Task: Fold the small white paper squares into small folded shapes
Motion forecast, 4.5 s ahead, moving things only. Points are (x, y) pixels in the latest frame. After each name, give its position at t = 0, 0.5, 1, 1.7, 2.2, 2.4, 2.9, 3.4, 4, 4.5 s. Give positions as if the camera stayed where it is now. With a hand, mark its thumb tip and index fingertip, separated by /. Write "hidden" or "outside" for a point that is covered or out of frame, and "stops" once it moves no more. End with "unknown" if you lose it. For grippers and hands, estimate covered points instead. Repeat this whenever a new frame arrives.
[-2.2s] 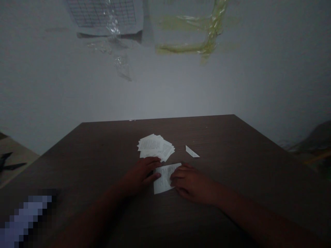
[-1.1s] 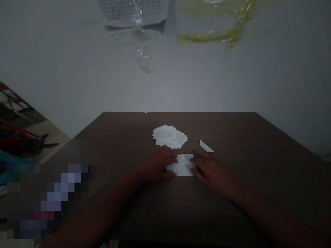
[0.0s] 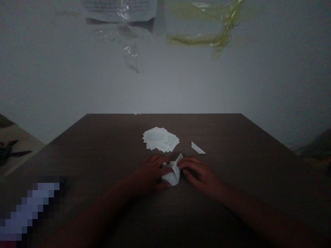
left hand: (167, 185)/(172, 175) (159, 179)/(165, 175) (159, 180)/(168, 177) (159, 182)/(167, 179) (158, 180)/(167, 180) (157, 179)/(167, 177) (157, 178)/(167, 178) (156, 179)/(166, 178) (158, 181)/(165, 180) (159, 180)/(165, 175)
right hand: (182, 171)/(176, 171) (180, 179)/(173, 181) (177, 182)/(169, 178) (176, 184)/(166, 179) (175, 183)/(166, 180) (176, 181)/(165, 178) (174, 184)/(166, 178) stops

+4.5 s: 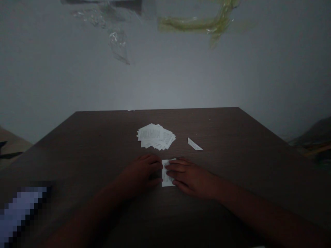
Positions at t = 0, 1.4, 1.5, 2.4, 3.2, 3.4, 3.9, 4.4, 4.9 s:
left hand: (156, 179)/(161, 174) (161, 175)/(163, 171) (162, 176)/(162, 171) (159, 177)/(164, 167) (162, 173)/(169, 168) (162, 173)/(171, 170) (163, 173)/(173, 170) (164, 176)/(173, 170) (164, 173)/(173, 169)
right hand: (171, 183)/(163, 178) (171, 181)/(163, 178) (173, 177)/(165, 177) (173, 177)/(168, 169) (174, 172)/(168, 169) (174, 165)/(171, 168) (176, 165)/(173, 162) (180, 176)/(177, 168) (179, 172)/(179, 167)

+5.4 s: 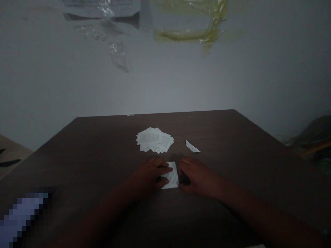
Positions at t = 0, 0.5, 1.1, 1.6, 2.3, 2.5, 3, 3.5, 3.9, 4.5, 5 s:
left hand: (163, 180)/(172, 172) (163, 183)/(173, 173) (165, 183)/(174, 172) (164, 184)/(173, 173) (164, 183)/(174, 173) (164, 184)/(173, 173) (162, 184)/(173, 174) stops
right hand: (181, 184)/(180, 179) (180, 174)/(180, 173) (177, 160)/(182, 161) (181, 175)/(180, 175) (179, 171)/(177, 174) (180, 182)/(180, 187) (192, 198)/(188, 206) (191, 193)/(187, 200) (180, 184)/(179, 190) (175, 167)/(173, 171) (180, 187)/(177, 180)

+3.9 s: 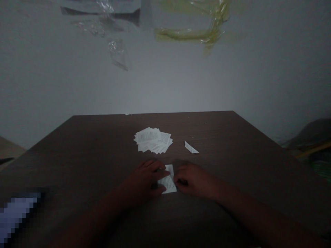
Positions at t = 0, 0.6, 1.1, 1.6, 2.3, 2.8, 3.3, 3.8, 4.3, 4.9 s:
left hand: (160, 188)/(170, 176) (160, 187)/(170, 175) (159, 187)/(170, 175) (160, 189)/(170, 176) (161, 191)/(171, 178) (162, 196)/(172, 181) (163, 198)/(173, 181) (164, 198)/(173, 178) stops
right hand: (178, 186)/(176, 191) (173, 168)/(171, 172) (178, 189)/(175, 182) (178, 180)/(179, 177) (175, 166)/(180, 167) (177, 190)/(180, 191) (177, 190)/(178, 186) (179, 171)/(182, 170) (179, 179)/(180, 178) (180, 171)/(182, 172)

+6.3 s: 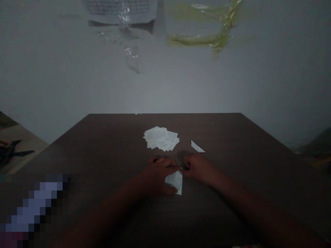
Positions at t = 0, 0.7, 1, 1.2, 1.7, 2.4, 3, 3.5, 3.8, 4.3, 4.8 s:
small white printed paper square: (174, 181) (173, 181) (175, 181) (174, 181) (174, 181) (173, 180) (174, 181) (174, 180) (173, 179) (173, 178) (174, 173)
left hand: (173, 194)/(182, 173) (172, 192)/(181, 173) (174, 193)/(183, 172) (174, 193)/(181, 171) (173, 193)/(181, 171) (171, 191)/(180, 171) (172, 192)/(181, 170) (172, 192)/(181, 171) (171, 190)/(180, 169) (171, 189)/(177, 164) (171, 182)/(175, 156)
right hand: (184, 172)/(187, 173) (182, 190)/(184, 190) (184, 172)/(187, 174) (184, 174)/(188, 177) (184, 182)/(187, 183) (184, 193)/(187, 193) (184, 196)/(184, 195) (183, 174)/(186, 173) (185, 160)/(187, 163) (179, 173)/(181, 172) (179, 170)/(180, 165)

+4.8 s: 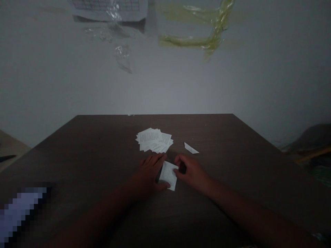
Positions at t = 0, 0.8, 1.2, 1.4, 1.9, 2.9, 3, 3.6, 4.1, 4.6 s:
small white printed paper square: (168, 176) (165, 169) (166, 170) (166, 169) (165, 170) (167, 173) stops
left hand: (165, 185)/(169, 158) (159, 171)/(165, 163) (156, 175)/(162, 165) (153, 172)/(161, 164) (154, 173)/(160, 174) (154, 177)/(164, 174) (154, 178)/(164, 174) (154, 178)/(161, 179) (153, 175)/(163, 174) (151, 177)/(161, 175)
right hand: (173, 172)/(173, 167) (169, 182)/(164, 178) (169, 185)/(163, 179) (168, 187)/(162, 181) (168, 188)/(161, 180) (168, 183)/(162, 183) (168, 183)/(162, 183) (169, 180)/(160, 179) (168, 181)/(161, 181) (168, 182)/(161, 182)

